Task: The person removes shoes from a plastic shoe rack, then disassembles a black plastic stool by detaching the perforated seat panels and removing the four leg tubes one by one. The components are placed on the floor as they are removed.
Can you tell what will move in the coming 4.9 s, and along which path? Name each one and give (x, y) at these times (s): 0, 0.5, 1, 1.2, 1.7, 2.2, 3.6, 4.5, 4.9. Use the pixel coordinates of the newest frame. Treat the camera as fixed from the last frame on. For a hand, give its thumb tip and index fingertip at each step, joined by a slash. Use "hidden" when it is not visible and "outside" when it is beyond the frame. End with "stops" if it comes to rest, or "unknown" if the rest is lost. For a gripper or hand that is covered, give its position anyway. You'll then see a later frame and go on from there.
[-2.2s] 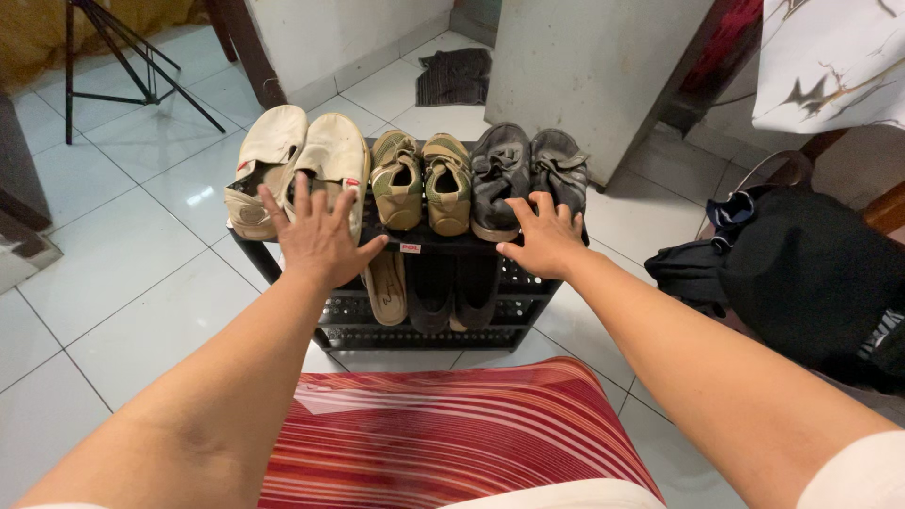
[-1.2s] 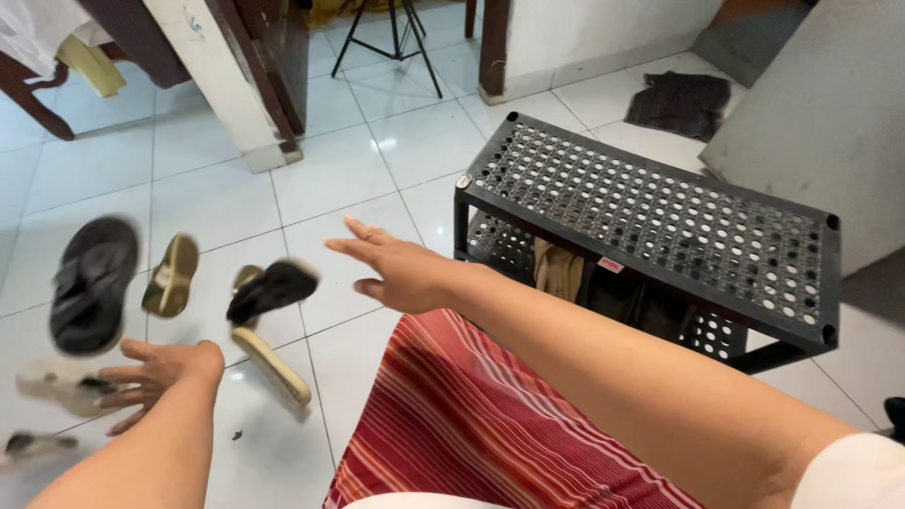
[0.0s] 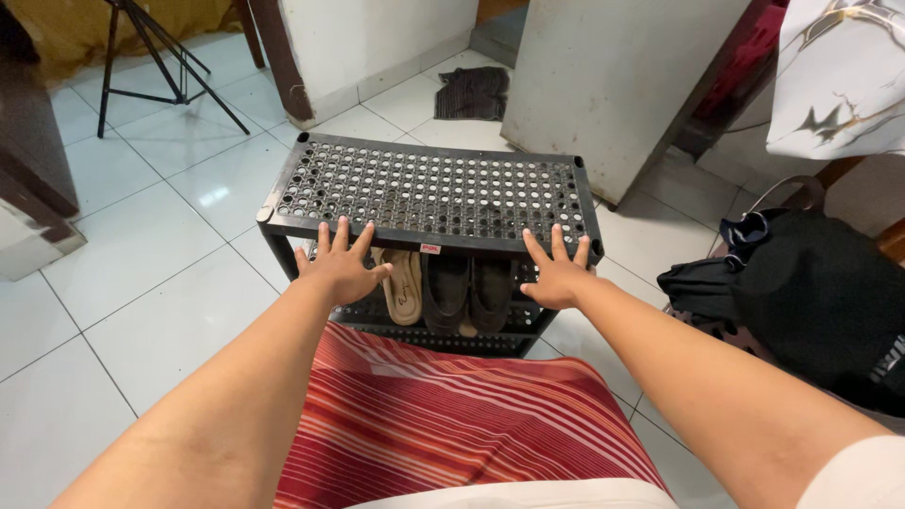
pair of black loafers: (468, 293) (468, 293) (468, 293) (468, 293) (468, 293) (468, 293) (466, 288) (613, 363) (580, 377)
beige heeled mule: (403, 287) (403, 287) (403, 287) (403, 287) (403, 287) (403, 287) (403, 287) (477, 321) (569, 338)
left hand: (390, 267)/(369, 225) (398, 276)/(376, 221) (400, 275)/(379, 217) (399, 274)/(377, 215) (401, 268)/(384, 204) (396, 256)/(385, 192) (396, 257)/(372, 199) (469, 366)/(467, 375) (567, 377)/(557, 388)
right hand: (519, 286)/(527, 232) (523, 256)/(530, 218) (525, 244)/(530, 207) (529, 247)/(533, 209) (519, 238)/(531, 196) (512, 223)/(526, 186) (472, 356)/(491, 344) (585, 366)/(606, 364) (586, 355)/(572, 370)

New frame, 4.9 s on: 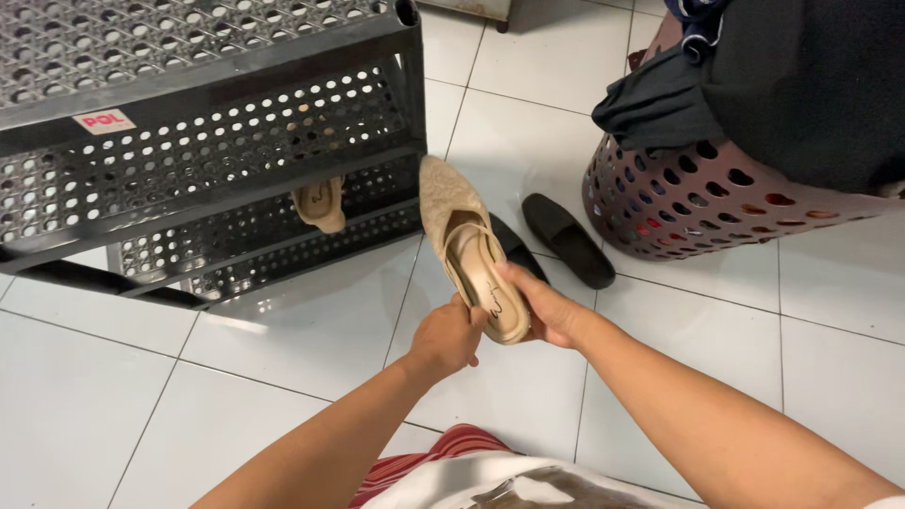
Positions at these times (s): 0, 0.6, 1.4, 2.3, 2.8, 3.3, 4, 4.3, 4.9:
black plastic shoe rack: (212, 170) (212, 170) (212, 170) (212, 170) (212, 170) (212, 170) (245, 219) (189, 252) (208, 296)
black perforated shelf panel: (163, 49) (163, 49) (163, 49) (163, 49) (112, 3) (120, 36) (188, 105) (128, 150) (111, 167)
beige heeled mule: (472, 250) (577, 247) (544, 307) stops
beige heeled mule: (321, 202) (331, 216) (475, 256) (575, 243) stops
left hand: (480, 305)/(472, 313) (332, 220)/(311, 221) (488, 305)/(481, 306) (28, 97)/outside (75, 96)/outside (97, 132)/outside (169, 213)/(128, 239) (263, 278)/(296, 282) (414, 428)/(389, 376)
right hand: (497, 269)/(487, 281) (589, 289)/(592, 259) (505, 255)/(525, 241) (428, 21)/outside (371, 28)/outside (388, 53)/(392, 6) (428, 188)/(463, 197) (400, 278)/(417, 326) (390, 335)/(397, 359)

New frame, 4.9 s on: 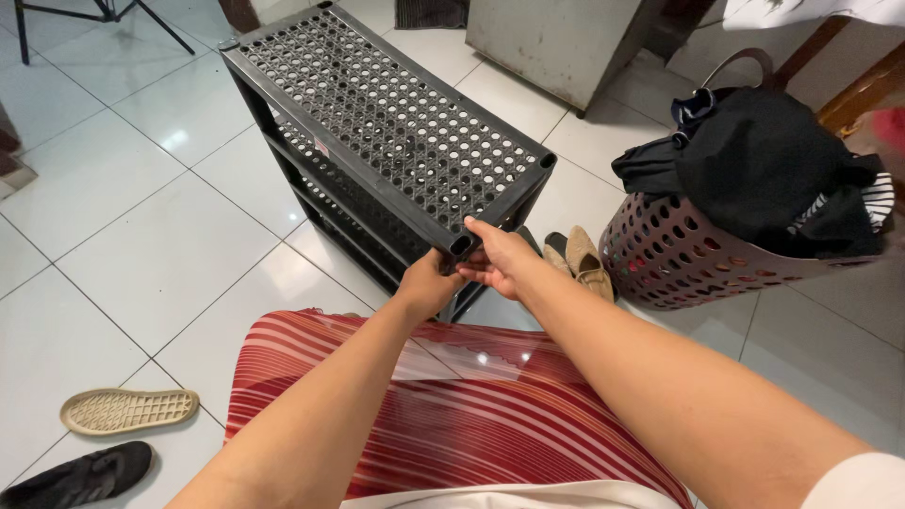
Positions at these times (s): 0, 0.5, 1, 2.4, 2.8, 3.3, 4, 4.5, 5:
black plastic shoe rack: (382, 191) (377, 194) (376, 195) (391, 203) (401, 196) (428, 189) (426, 176) (421, 171) (423, 235)
black perforated shelf panel: (385, 116) (384, 122) (381, 124) (389, 135) (389, 122) (415, 108) (417, 108) (412, 107) (410, 104)
left hand: (466, 273)/(457, 254) (460, 281)/(445, 280) (463, 281)/(447, 273) (457, 280)/(437, 289) (416, 271)/(406, 271) (383, 258)/(374, 248) (371, 260)/(366, 252) (333, 203)/(347, 233) (347, 167)/(345, 209)
right hand: (469, 219)/(466, 240) (477, 207)/(464, 246) (477, 201)/(466, 244) (532, 216)/(548, 183) (523, 199)/(525, 195) (511, 182)/(526, 221) (501, 177)/(509, 208) (486, 165)/(514, 217) (483, 150)/(494, 186)

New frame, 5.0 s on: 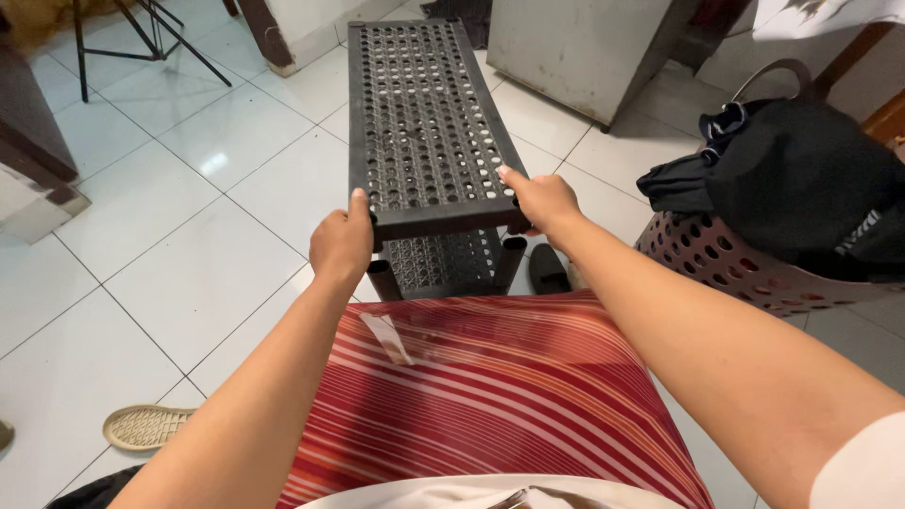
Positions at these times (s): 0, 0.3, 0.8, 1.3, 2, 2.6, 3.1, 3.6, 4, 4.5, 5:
black plastic shoe rack: (438, 254) (438, 254) (442, 258) (437, 257) (416, 266) (370, 243) (367, 239) (363, 232) (390, 219) (400, 214) (399, 216)
black perforated shelf panel: (424, 120) (421, 101) (425, 106) (419, 122) (400, 129) (372, 178) (364, 178) (355, 180) (380, 178) (400, 185) (399, 187)
left hand: (359, 190)/(360, 228) (303, 203)/(358, 213) (388, 240)/(381, 240) (400, 246)/(375, 256) (361, 255)/(346, 264) (314, 311)/(344, 319) (413, 315)/(419, 327) (344, 304)/(368, 320) (261, 327)/(310, 300) (266, 320)/(287, 342) (294, 319)/(338, 327)
right hand: (498, 168)/(510, 203) (500, 163)/(506, 194) (502, 163)/(507, 191) (499, 167)/(514, 207) (474, 181)/(500, 232) (426, 223)/(430, 243) (428, 217)/(427, 231) (419, 201)/(416, 216) (421, 215)/(408, 236) (448, 206)/(436, 231) (447, 210)/(433, 239)

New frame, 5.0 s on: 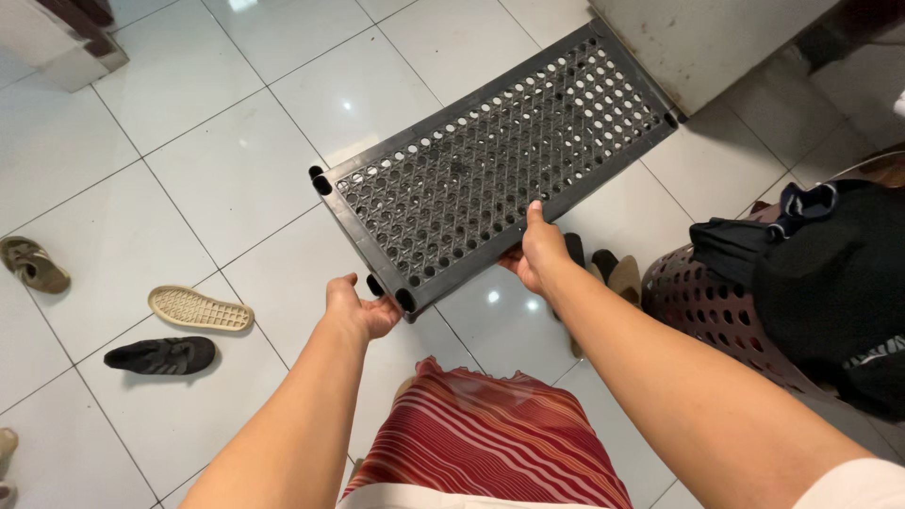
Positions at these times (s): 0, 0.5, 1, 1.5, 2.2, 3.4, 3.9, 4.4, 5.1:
black plastic shoe rack: (481, 195) (493, 197) (459, 246) (436, 282) (432, 265) (427, 246) (443, 233) (441, 204) (417, 235)
black perforated shelf panel: (492, 167) (503, 155) (472, 174) (444, 203) (435, 196) (454, 200) (454, 187) (450, 188) (440, 216)
left hand: (351, 276)/(392, 293) (352, 243)/(353, 274) (329, 232)/(327, 231) (430, 217)/(383, 175) (604, 292)/(632, 266) (623, 295)/(633, 267) (634, 273)/(647, 243) (641, 196)/(635, 158) (647, 184)/(615, 184)
right hand: (537, 204)/(511, 228) (512, 199)/(497, 220) (574, 189)/(552, 196) (571, 289)/(568, 297) (586, 288)/(610, 274) (613, 268)/(605, 248) (630, 170)/(616, 182) (629, 198)/(629, 191) (600, 203)/(591, 212)

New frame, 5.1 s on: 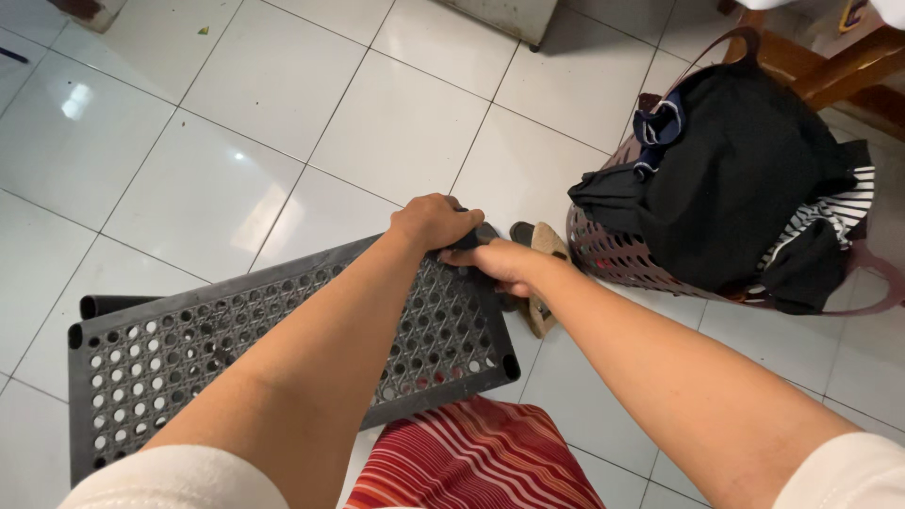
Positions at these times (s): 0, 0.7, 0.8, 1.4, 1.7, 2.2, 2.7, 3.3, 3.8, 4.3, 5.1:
black plastic shoe rack: (304, 353) (309, 367) (307, 367) (311, 339) (342, 341) (342, 341) (342, 341) (342, 341) (319, 307) (307, 292) (277, 215)
black perforated shelf panel: (297, 353) (306, 362) (304, 360) (299, 343) (310, 333) (297, 413) (372, 371) (517, 249) (507, 162) (511, 124) (501, 129)
left hand: (477, 219)/(456, 221) (476, 209)/(444, 216) (472, 206)/(443, 220) (465, 183)/(434, 200) (423, 211)/(389, 175) (245, 384)/(154, 400) (312, 434)/(336, 416) (393, 470)/(343, 411) (395, 383)/(366, 327) (361, 362)/(369, 304) (343, 264)/(333, 219)
right hand: (443, 260)/(447, 261) (464, 220)/(455, 238) (456, 220)/(449, 237) (477, 180)/(444, 231) (465, 226)/(460, 225) (484, 294)/(471, 277) (648, 344)/(623, 334) (723, 329)/(690, 312) (680, 224)/(656, 220) (638, 185)/(618, 179) (581, 177)/(565, 165)

